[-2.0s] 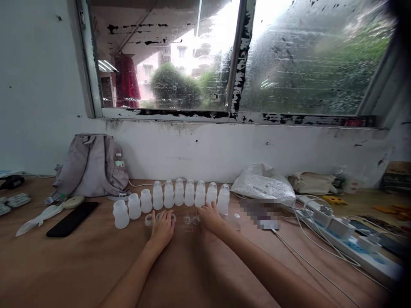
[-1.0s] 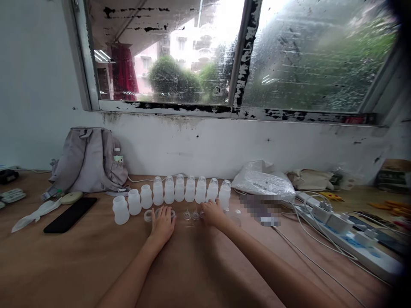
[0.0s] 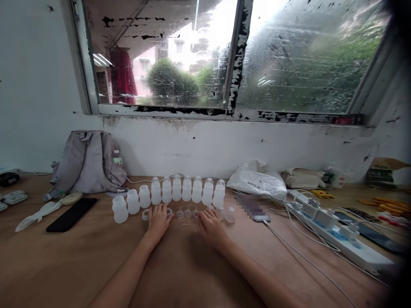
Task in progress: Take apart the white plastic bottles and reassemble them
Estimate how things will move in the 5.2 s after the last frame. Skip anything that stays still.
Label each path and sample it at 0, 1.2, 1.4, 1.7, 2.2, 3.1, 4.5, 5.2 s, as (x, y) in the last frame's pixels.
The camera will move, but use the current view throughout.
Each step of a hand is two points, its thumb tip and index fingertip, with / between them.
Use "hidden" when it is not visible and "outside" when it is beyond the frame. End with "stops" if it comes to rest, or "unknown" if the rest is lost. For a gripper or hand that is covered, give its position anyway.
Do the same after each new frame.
white plastic bottle: (156, 195) (156, 195) (156, 195) (156, 195) (157, 195) (189, 232) (186, 250) (181, 232)
clear dome cap: (155, 181) (155, 181) (155, 181) (155, 181) hidden hidden (208, 233) (215, 222)
white screw ring: (155, 187) (155, 187) (155, 187) (155, 187) hidden hidden (201, 235) (182, 213)
left hand: (171, 214)/(169, 205) (165, 217)/(160, 213) (164, 217)/(159, 215) (161, 206)/(157, 199) (159, 188)/(158, 180) (196, 240)/(196, 219) (201, 233)/(200, 243) (192, 224)/(185, 215)
right hand: (200, 218)/(196, 218) (207, 226)/(201, 227) (207, 226)/(201, 227) (205, 226)/(200, 228) (203, 226)/(198, 227) (198, 228)/(194, 224) (214, 218)/(212, 232) (208, 210)/(213, 210)

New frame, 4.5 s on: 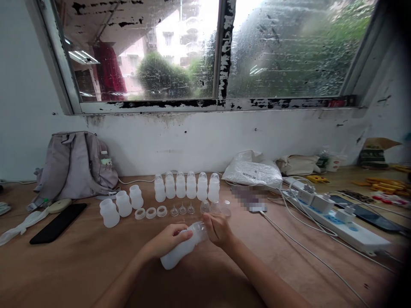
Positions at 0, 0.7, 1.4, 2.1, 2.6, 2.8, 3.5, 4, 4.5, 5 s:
white plastic bottle: (177, 252) (173, 232) (183, 254) (176, 248) (179, 242) (178, 225) (148, 190) (149, 195) stops
clear dome cap: (201, 230) (208, 218) stops
white screw ring: (194, 234) (174, 212) (194, 231) (187, 222) (194, 216) (194, 220) (187, 237) (186, 237) (183, 238) (171, 239)
clear silicone nipple: hidden (175, 203) (199, 224) (192, 214) (197, 211) (197, 214) (188, 232) (187, 232) (183, 233) (174, 236)
left hand: (192, 232)/(192, 243) (184, 222)/(177, 214) (194, 260)/(197, 245) (186, 232)/(190, 233) (182, 223)/(190, 227) (181, 224)/(179, 210) (151, 189)/(148, 178) (152, 193)/(149, 185) (173, 228)/(174, 215) (182, 246)/(181, 228)
right hand: (206, 214)/(205, 229) (201, 206)/(206, 205) (188, 220)/(196, 234) (197, 208)/(199, 217) (201, 206)/(199, 207) (200, 208)/(197, 210) (189, 227)/(185, 230) (188, 230)/(184, 231) (185, 233)/(186, 237) (180, 233)/(172, 232)

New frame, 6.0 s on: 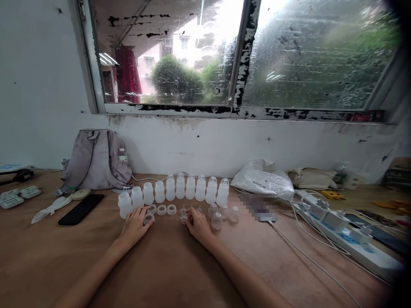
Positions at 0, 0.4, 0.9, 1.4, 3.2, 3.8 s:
white plastic bottle: (170, 192) (170, 192) (173, 188) (184, 217) (189, 241) (192, 234)
clear dome cap: (170, 178) (170, 178) (176, 180) (201, 222) (228, 207) (229, 221)
white screw ring: (170, 183) (170, 183) (175, 183) (196, 221) (197, 220) (195, 214)
left hand: (152, 219)/(151, 210) (170, 188)/(169, 178) (179, 186)/(175, 177) (198, 232)/(202, 222) (190, 217)/(202, 231) (200, 224)/(201, 220)
right hand: (187, 220)/(185, 215) (195, 222)/(191, 222) (201, 218)/(198, 217) (198, 231)/(199, 213) (233, 195)/(231, 200) (224, 209)/(231, 213)

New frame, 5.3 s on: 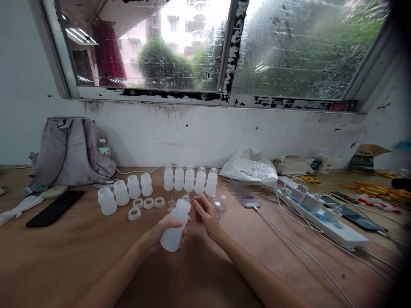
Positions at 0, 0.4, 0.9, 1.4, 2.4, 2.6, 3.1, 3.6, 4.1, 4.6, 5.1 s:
white plastic bottle: (174, 229) (185, 232) (183, 219) (159, 180) stops
white screw ring: (184, 205) (192, 209) (199, 200) (192, 211) (180, 227) (177, 226) (174, 225) (147, 214) stops
clear silicone nipple: (188, 198) (195, 203) (203, 197) (195, 208) (182, 224) (178, 224) (176, 223) (181, 210) stops
left hand: (182, 222)/(190, 220) (184, 218)/(196, 218) (188, 226)/(182, 203) (164, 181)/(159, 172) (172, 208)/(174, 206) (182, 235)/(182, 219) (177, 232)/(178, 220) (150, 215)/(148, 205) (152, 212)/(148, 200) (157, 206)/(155, 195) (172, 173)/(169, 165)
right hand: (194, 201)/(194, 203) (197, 197)/(197, 203) (206, 192)/(204, 195) (196, 199)/(195, 205) (180, 225)/(183, 223) (182, 222)/(182, 223) (185, 224)/(180, 220) (186, 212)/(185, 209) (186, 216)/(180, 216) stops

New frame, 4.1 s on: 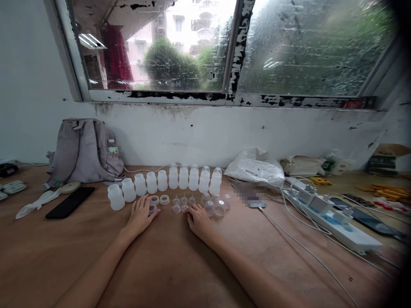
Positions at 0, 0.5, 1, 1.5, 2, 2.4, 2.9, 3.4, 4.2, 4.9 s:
white plastic bottle: (173, 180) (173, 180) (173, 180) (181, 206) (185, 221) (176, 238) (177, 237) (174, 241) (175, 222) (181, 236)
clear dome cap: (173, 167) (173, 167) (173, 167) (190, 196) (195, 211) (198, 214) (198, 213) (227, 183) (230, 209) (230, 209)
white screw ring: (173, 172) (173, 172) (174, 171) (188, 199) (190, 210) (192, 219) (192, 219) (190, 225) (178, 201) (193, 216)
clear silicone nipple: hidden hidden hidden hidden hidden hidden hidden (197, 218) (179, 193) (198, 212)
left hand: (158, 209)/(154, 197) (162, 203)/(161, 193) (176, 172)/(174, 164) (184, 206)/(189, 189) (191, 230)/(188, 215) (192, 235)/(193, 232) (187, 225)/(191, 232) (182, 232)/(191, 237) (181, 210)/(185, 209) (194, 238)/(197, 227)
right hand: (190, 214)/(185, 214) (191, 212)/(185, 212) (191, 214)/(185, 213) (197, 205)/(194, 195) (193, 205)/(195, 210) (198, 205)/(202, 215) (198, 203)/(200, 214) (233, 178)/(234, 177) (227, 193)/(231, 192) (189, 207)/(197, 218)

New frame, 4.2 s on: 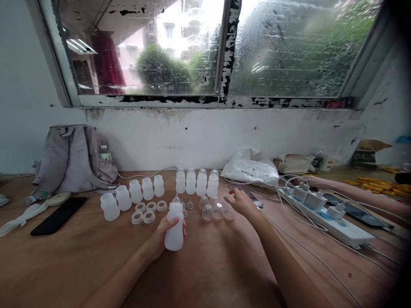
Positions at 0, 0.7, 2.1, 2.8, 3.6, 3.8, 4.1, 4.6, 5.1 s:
white plastic bottle: (174, 230) (181, 245) (167, 187) (170, 185) stops
white screw ring: (176, 208) (192, 223) (192, 216) (187, 229) (186, 228) (185, 229) (186, 225) (180, 231) (178, 232)
clear silicone nipple: (177, 199) (197, 217) (192, 212) (188, 225) (187, 224) (186, 225) (186, 222) (182, 229) (180, 230)
left hand: (180, 217)/(184, 215) (194, 247)/(197, 234) (173, 187)/(165, 178) (174, 183)/(168, 174) (162, 178)/(159, 176) (165, 178)/(163, 170) (188, 222)/(190, 211) (188, 243)/(190, 220) (184, 243)/(188, 219)
right hand: (225, 195)/(229, 194) (187, 214)/(197, 225) (195, 207)/(191, 208) (185, 228)/(184, 223) (185, 228)/(185, 225) (186, 228)/(185, 225) (190, 227)/(184, 223) (190, 232)/(182, 227) (190, 232)/(180, 227)

